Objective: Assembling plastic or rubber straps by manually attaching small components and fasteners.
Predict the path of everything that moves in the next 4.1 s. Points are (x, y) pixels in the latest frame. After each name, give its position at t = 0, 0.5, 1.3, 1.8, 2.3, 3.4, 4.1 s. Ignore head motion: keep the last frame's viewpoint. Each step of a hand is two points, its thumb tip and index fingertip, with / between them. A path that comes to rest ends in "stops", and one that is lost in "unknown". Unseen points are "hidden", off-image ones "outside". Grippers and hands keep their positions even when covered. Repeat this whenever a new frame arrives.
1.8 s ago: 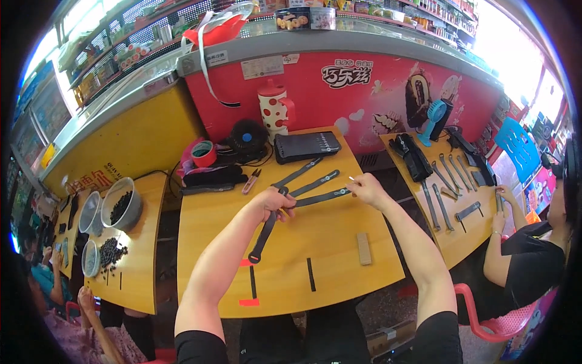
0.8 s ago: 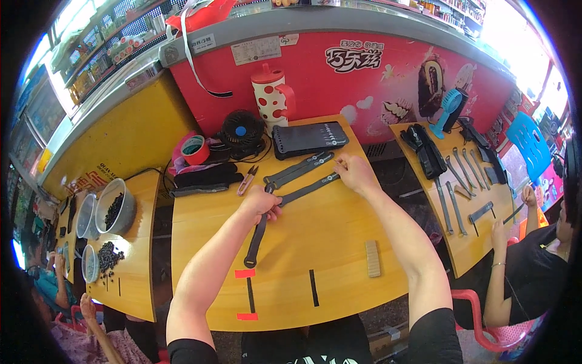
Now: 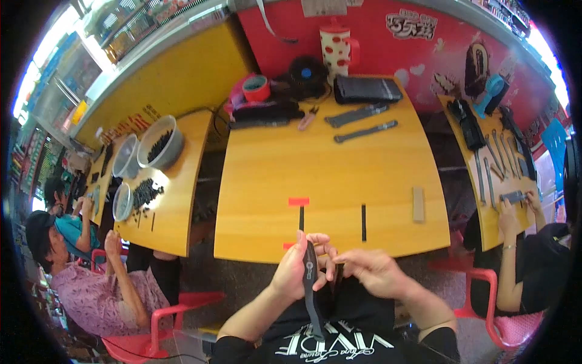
bunch of dark gray straps: (311, 287) (311, 303) (316, 305) (316, 294) (322, 289) (305, 299) (319, 296)
thin metal pick tool: (335, 259) (326, 297) (328, 293) (326, 295) (330, 290) (383, 291) hidden
left hand: (291, 231)/(325, 238) (305, 284)/(323, 295) (313, 286)/(331, 296) (318, 292)/(326, 301) (322, 294)/(326, 301) (298, 303)/(300, 310) (320, 301)/(324, 295)
right hand: (350, 268)/(337, 261) (334, 304)/(333, 301) (343, 311)/(340, 293) (341, 309)/(339, 294) (336, 299)/(330, 287) (376, 309)/(385, 287) (327, 299)/(331, 290)

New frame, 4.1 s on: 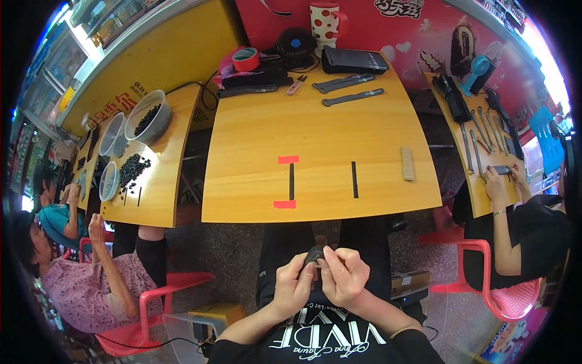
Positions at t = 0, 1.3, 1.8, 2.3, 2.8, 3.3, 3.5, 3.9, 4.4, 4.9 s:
bunch of dark gray straps: (314, 257) (321, 252) (317, 266) (261, 252) (311, 263) (310, 270) (262, 256) (208, 269) (287, 247) (298, 151)
gray strap with white logo: hidden hidden hidden hidden hidden hidden (295, 295) (332, 266) (347, 244) (358, 117)
thin metal pick tool: hidden (312, 275) (318, 273) (317, 273) (315, 273) hidden hidden hidden hidden (391, 97)
left hand: (314, 264)/(319, 257) (321, 260)/(322, 252) (314, 249)/(329, 246) (240, 220)/(253, 224) (304, 245)/(322, 246) (309, 253)/(321, 259) (232, 229)/(247, 231) (199, 248)/(202, 222) (308, 256)/(306, 254) (327, 123)/(327, 123)
right hand: (323, 259)/(327, 247) (324, 257)/(329, 250) (326, 271)/(332, 265) (322, 329)/(326, 324) (321, 269)/(328, 263) (316, 286)/(333, 291) (317, 304)/(338, 308) (355, 274)/(369, 274) (386, 240)/(396, 239) (385, 106)/(386, 109)

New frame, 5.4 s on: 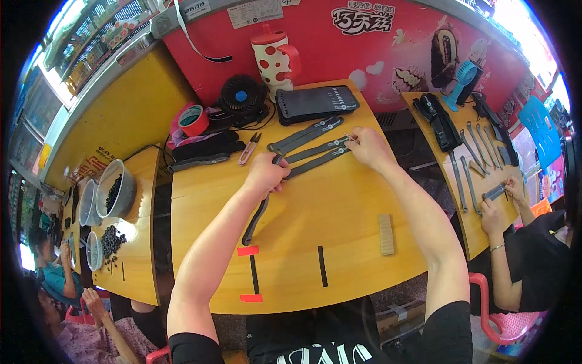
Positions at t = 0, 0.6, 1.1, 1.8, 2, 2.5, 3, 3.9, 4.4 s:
bunch of dark gray straps: (260, 207) (235, 226) (289, 363) (289, 354) (290, 350) (291, 349) (296, 333) (314, 350) (277, 347)
thin metal pick tool: (349, 136) (375, 157) (311, 347) (301, 344) (301, 341) (301, 338) (304, 338) (304, 352) (453, 316)
left hand: (288, 172)/(286, 169) (259, 169)/(263, 176) (274, 340)/(304, 343) unknown
right hand: (348, 144)/(352, 141) (372, 167)/(373, 167) (321, 353)/(318, 351) (313, 349)/(311, 350) (313, 347)/(311, 347) (314, 346)/(311, 345) (311, 342)/(313, 342) (308, 359)/(302, 356) (441, 322)/(433, 333)

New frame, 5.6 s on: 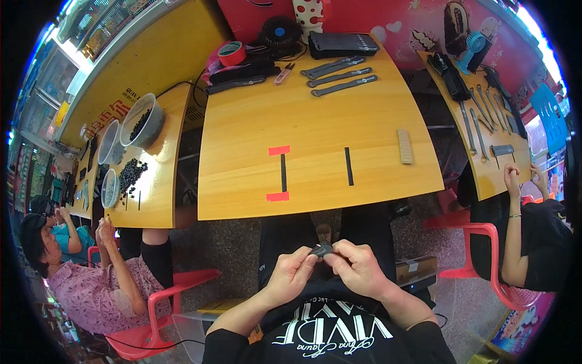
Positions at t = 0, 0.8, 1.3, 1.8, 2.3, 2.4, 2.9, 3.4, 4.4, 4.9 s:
bunch of dark gray straps: (321, 251) (326, 257) (328, 261) (322, 251) (290, 253) (268, 252) (202, 255) (221, 251) (302, 277) (260, 270)
gray strap with white logo: hidden hidden hidden hidden hidden (291, 291) (272, 291) (285, 282) (324, 285) (324, 262)
thin metal pick tool: hidden (326, 252) (325, 258) (325, 265) (307, 294) (305, 303) hidden hidden hidden hidden
left hand: (316, 257)/(318, 265) (318, 253)/(332, 256) (321, 262)/(331, 259) (315, 246)/(327, 244) (283, 240)/(297, 244) (250, 232)/(263, 233) (158, 240)/(163, 234) (185, 229)/(195, 223) (316, 283)/(314, 276) (274, 274)/(277, 269)
right hand: (328, 255)/(331, 259) (331, 261)/(338, 260) (329, 264)/(341, 264) (321, 270)/(336, 265) (307, 296)/(324, 289) (306, 303)/(322, 295) (306, 314)/(328, 303) (326, 290)/(336, 282) (335, 277)/(351, 276) (384, 230)/(386, 239)

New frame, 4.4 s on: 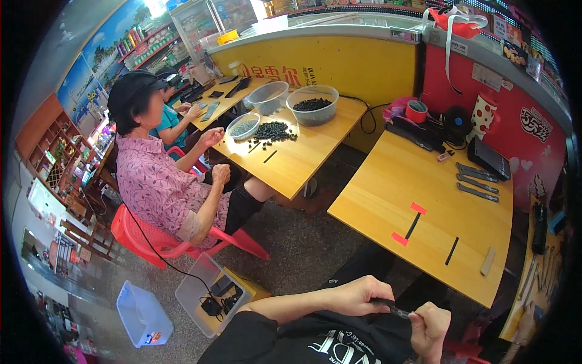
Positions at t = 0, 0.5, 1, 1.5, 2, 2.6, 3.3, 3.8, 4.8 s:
bunch of dark gray straps: (380, 302) (359, 277) (425, 217) (426, 208) (425, 199) (388, 287) (384, 293) (388, 288) (401, 289)
gray strap with white logo: (400, 313) (415, 296) (483, 216) (477, 205) stops
thin metal pick tool: hidden hidden (507, 216) (497, 203) (503, 203) (408, 283) (402, 283) (398, 289) hidden
left hand: (386, 312)/(389, 307) (366, 287)/(371, 285) (457, 209)/(454, 212) (452, 202)/(448, 204) (458, 173)/(447, 190) (403, 246)/(422, 271) (400, 256)/(417, 282) (399, 267)/(406, 290) (397, 291)/(391, 299)
right hand: (408, 314)/(416, 319) (457, 298)/(454, 306) (503, 219)/(503, 228) (493, 207)/(497, 211) (501, 205)/(503, 209) (410, 291)/(412, 289) (404, 296)/(406, 289) (400, 302)/(401, 296) (402, 296)/(401, 298)

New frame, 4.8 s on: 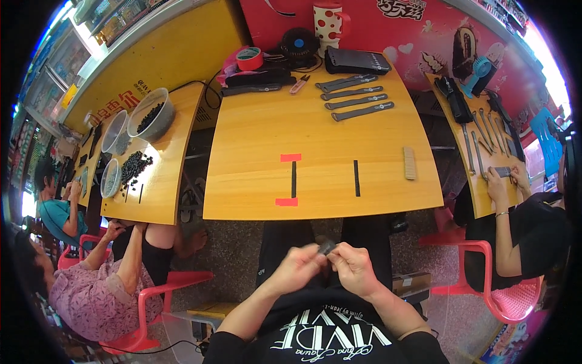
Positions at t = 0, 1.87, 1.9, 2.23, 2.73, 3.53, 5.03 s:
bunch of dark gray straps: (325, 248) (305, 270) (305, 270) (320, 257) (323, 259) (317, 263) (313, 264)
thin metal pick tool: hidden (320, 254) (320, 254) (325, 257) (322, 264) (316, 274) (309, 288)
left hand: (322, 254)/(322, 263) (306, 251)/(321, 262) (306, 251)/(321, 262) (318, 261)/(324, 268) (320, 264)/(329, 264) (315, 255)/(328, 257) (309, 253)/(320, 253)
right hand: (331, 255)/(331, 258) (332, 265)/(326, 258) (331, 265)/(325, 258) (327, 262)/(329, 260) (328, 259)/(335, 261) (327, 271)/(329, 271) (321, 278)/(321, 278)

